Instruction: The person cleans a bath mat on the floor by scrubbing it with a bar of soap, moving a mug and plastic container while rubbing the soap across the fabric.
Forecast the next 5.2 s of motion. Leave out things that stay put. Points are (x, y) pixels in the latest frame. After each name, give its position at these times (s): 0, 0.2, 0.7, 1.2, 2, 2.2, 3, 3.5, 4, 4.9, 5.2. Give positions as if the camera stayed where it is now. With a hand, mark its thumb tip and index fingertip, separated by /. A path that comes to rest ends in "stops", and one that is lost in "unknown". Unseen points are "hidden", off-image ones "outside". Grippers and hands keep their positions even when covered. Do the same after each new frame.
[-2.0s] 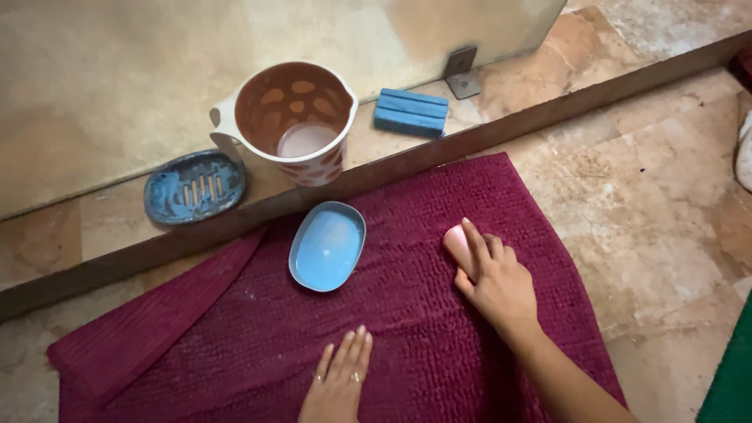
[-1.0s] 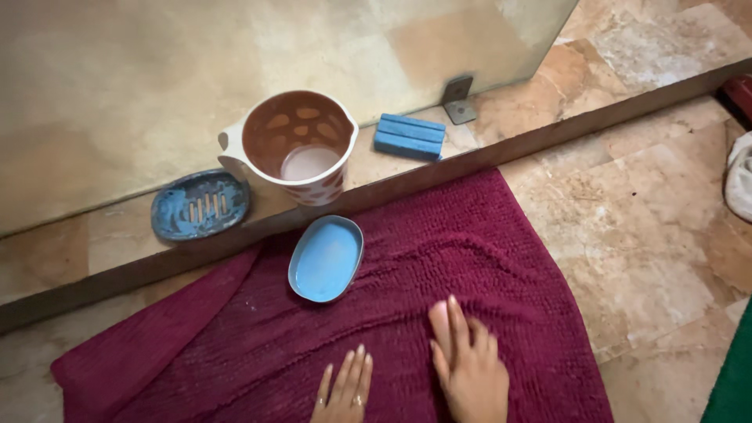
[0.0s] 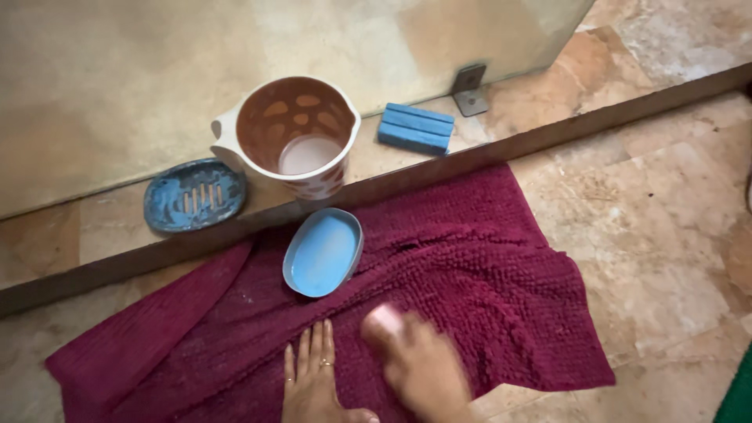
pink scrub brush: (399, 341) (471, 292) (464, 300) (469, 307) (359, 354) (438, 294) (422, 323) (461, 299) (483, 343) (476, 306) (476, 306)
white mug with brown spots: (301, 136) (301, 136) (301, 136) (301, 136) (301, 136) (301, 136) (301, 136) (301, 136) (301, 136) (301, 136) (365, 196)
left hand: (373, 422)/(321, 330) (380, 421)/(325, 317) (382, 419)/(325, 313) (376, 421)/(322, 315) (369, 400)/(318, 311) (367, 422)/(316, 317) (367, 421)/(319, 316) (371, 418)/(318, 309) (393, 410)/(354, 341) (411, 278)/(391, 218) (366, 254)/(345, 185)
right hand: (397, 351)/(389, 320) (456, 299)/(473, 265) (444, 309)/(457, 274) (447, 319)/(457, 282) (338, 370)/(342, 328) (419, 310)/(422, 273) (401, 336)/(415, 302) (439, 309)/(450, 268) (441, 370)/(445, 310) (435, 264)/(429, 221) (396, 263)/(392, 211)

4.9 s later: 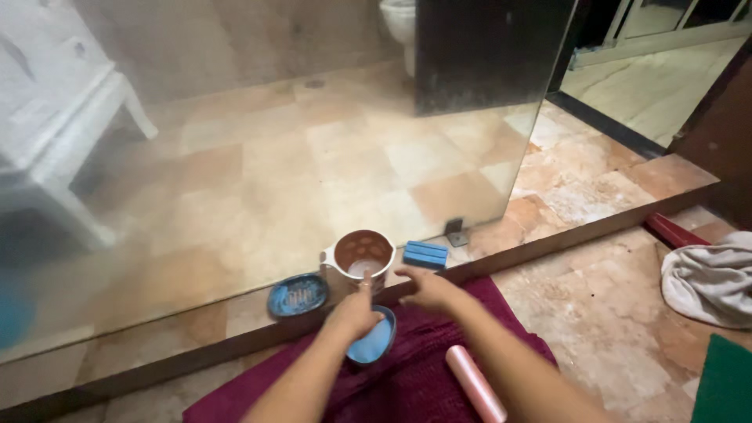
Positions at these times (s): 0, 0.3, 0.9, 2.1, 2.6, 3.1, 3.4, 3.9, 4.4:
white mug with brown spots: (362, 260) (335, 249) (307, 237) (310, 356) (341, 294) (291, 199) (283, 202) stops
left hand: (382, 318)/(362, 267) (341, 297)/(322, 241) (314, 268)/(296, 254) (353, 367)/(349, 335) (331, 340)/(313, 296) (286, 223)/(258, 221) (278, 233)/(244, 205) (266, 354)/(256, 347) (251, 374)/(244, 360)
right hand: (399, 302)/(393, 267) (360, 299)/(354, 256) (318, 267)/(334, 254) (367, 356)/(352, 355) (388, 275)/(368, 295) (314, 164)/(318, 186) (350, 218)/(347, 209) (337, 351)/(329, 332) outside/(303, 394)

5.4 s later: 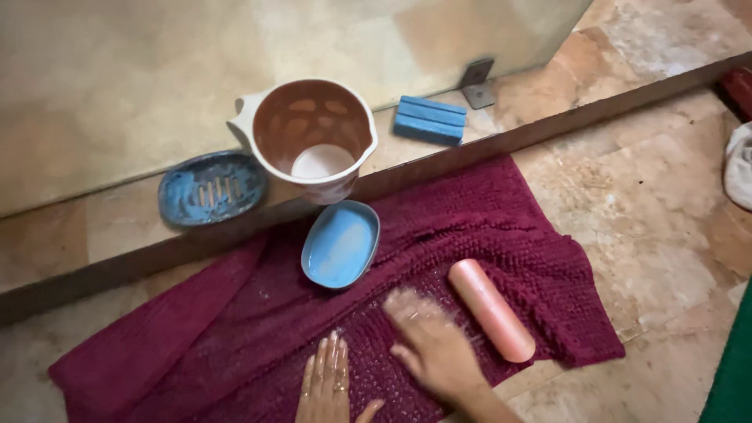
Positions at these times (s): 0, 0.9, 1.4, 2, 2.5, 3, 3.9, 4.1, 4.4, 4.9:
pink scrub brush: (492, 310) (492, 310) (492, 310) (492, 310) (492, 310) (492, 310) (492, 310) (492, 310) (492, 310) (412, 342)
light blue oval plastic container: (341, 244) (345, 254) (356, 254) (375, 276) (397, 320) (389, 318) (279, 292) stops
left hand: (381, 399)/(338, 346) (361, 283)/(308, 257) (358, 296)/(324, 286) (374, 327)/(344, 300) (387, 361)/(379, 349) (373, 369)/(370, 353) (297, 330)/(252, 317) (308, 345)/(265, 313) (353, 375)/(337, 337) (397, 416)/(322, 334)
right hand: (390, 354)/(380, 313) (351, 260)/(344, 224) (364, 288)/(343, 269) (457, 298)/(440, 284) (444, 318)/(418, 316) (442, 320)/(415, 318) (356, 396)/(347, 348) (386, 349)/(394, 304) (392, 371)/(375, 336) (399, 365)/(404, 312)

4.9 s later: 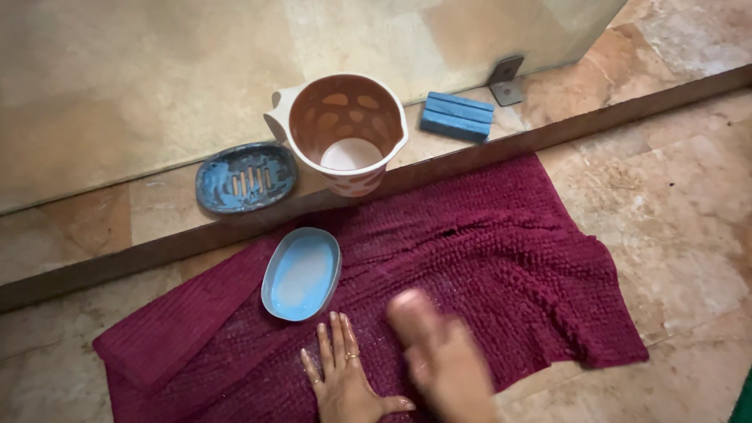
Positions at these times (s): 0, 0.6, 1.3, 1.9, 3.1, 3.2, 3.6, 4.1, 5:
pink scrub brush: (427, 333) (398, 349) (439, 305) (466, 294) (519, 287) (485, 304) (510, 318) (520, 305) (488, 324)
left hand: (412, 403)/(338, 320) (406, 393)/(337, 312) (409, 404)/(345, 314) (411, 408)/(347, 313) (409, 410)/(350, 311) (415, 404)/(356, 309) (438, 419)/(380, 315) (441, 422)/(384, 313) (436, 412)/(418, 326)
right hand: (415, 353)/(421, 301) (407, 360)/(403, 319) (431, 322)/(438, 290) (453, 308)/(456, 271) (505, 301)/(525, 268) (474, 321)/(488, 286) (492, 334)/(497, 292) (515, 326)/(522, 286) (484, 345)/(495, 298)

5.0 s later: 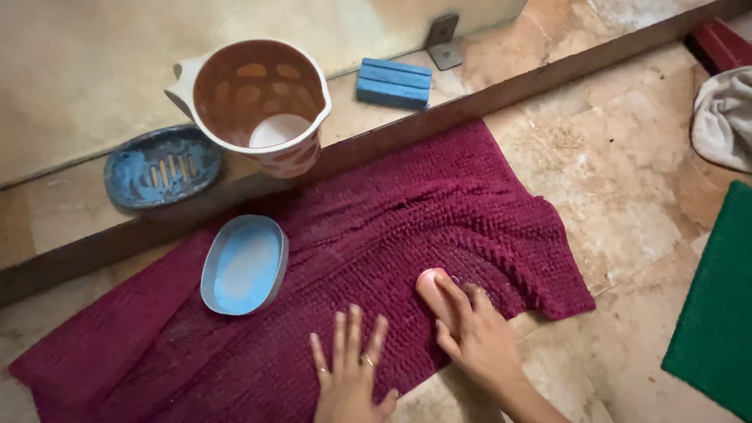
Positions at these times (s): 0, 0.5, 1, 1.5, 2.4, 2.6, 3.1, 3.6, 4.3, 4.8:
pink scrub brush: (448, 305) (412, 251) (426, 348) (441, 337) (443, 316) (441, 318) (486, 296) (502, 248) (410, 333) (458, 317)
left hand: (398, 399)/(375, 315) (372, 345)/(394, 301) (394, 359)/(405, 304) (388, 367)/(401, 301) (377, 357)/(398, 295) (374, 358)/(398, 297) (317, 353)/(370, 310) (366, 337)/(370, 306) (388, 345)/(388, 304) (378, 332)/(378, 312)
right hand: (440, 327)/(448, 280) (407, 271)/(399, 226) (425, 368)/(426, 319) (443, 356)/(440, 319) (437, 335)/(437, 293) (438, 335)/(434, 294) (484, 313)/(484, 265) (502, 268)/(500, 223) (400, 352)/(418, 303) (448, 334)/(451, 294)

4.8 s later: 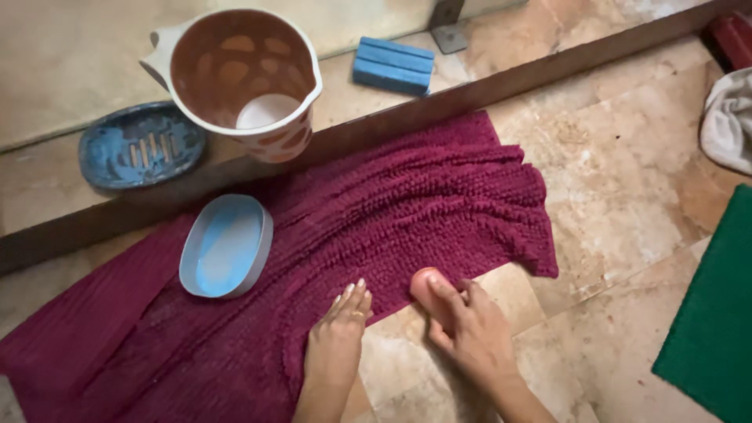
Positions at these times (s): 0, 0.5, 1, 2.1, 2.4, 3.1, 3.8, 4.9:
pink scrub brush: (443, 304) (476, 291) (487, 285) (415, 270) (438, 319) (450, 258) (453, 249) (411, 294)
maroon bath mat: (302, 247) (301, 249) (301, 249) (300, 266) (308, 275) stops
left hand: (362, 318)/(363, 297) (355, 318)/(362, 294) (366, 323)/(375, 289) (348, 337)/(329, 287) (363, 387)/(344, 333) (381, 382)/(307, 291) (388, 381)/(312, 287) (416, 338)/(365, 252)
right hand: (432, 322)/(437, 281) (461, 305)/(476, 275) (477, 297)/(487, 257) (406, 284)/(420, 241) (427, 339)/(442, 293) (433, 269)/(441, 233) (439, 266)/(454, 227) (401, 311)/(409, 270)

